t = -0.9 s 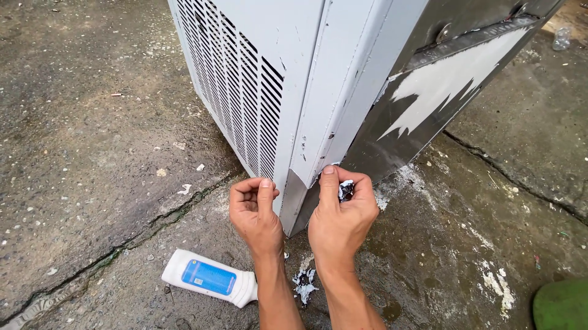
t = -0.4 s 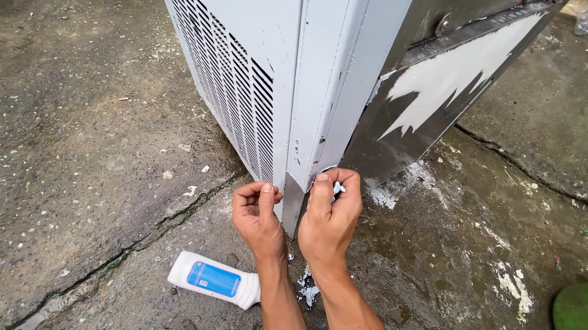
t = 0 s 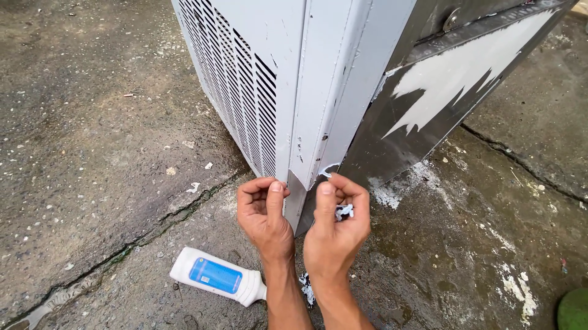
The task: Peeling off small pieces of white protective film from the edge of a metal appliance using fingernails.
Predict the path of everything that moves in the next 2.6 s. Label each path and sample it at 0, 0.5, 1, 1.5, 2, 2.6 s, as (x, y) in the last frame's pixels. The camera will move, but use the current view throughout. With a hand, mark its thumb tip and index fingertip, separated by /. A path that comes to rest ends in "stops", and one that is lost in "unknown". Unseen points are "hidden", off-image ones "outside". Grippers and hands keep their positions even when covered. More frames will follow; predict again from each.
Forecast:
crumpled white film scraps: (344, 212) (344, 190) (345, 199) (374, 206) (329, 213) (321, 207)
small white film strip: (325, 173) (325, 169) (316, 173) (347, 178) hidden hidden
left hand: (278, 186)/(271, 183) (265, 188)/(261, 186) (323, 185)/(303, 172) (305, 182)/(297, 187) (280, 196)/(266, 195) (310, 191)/(296, 182)
right hand: (325, 190)/(329, 180) (326, 172)/(321, 177) (316, 180)/(316, 183) (356, 185)/(353, 182) (307, 184)/(316, 186) (304, 190)/(311, 189)

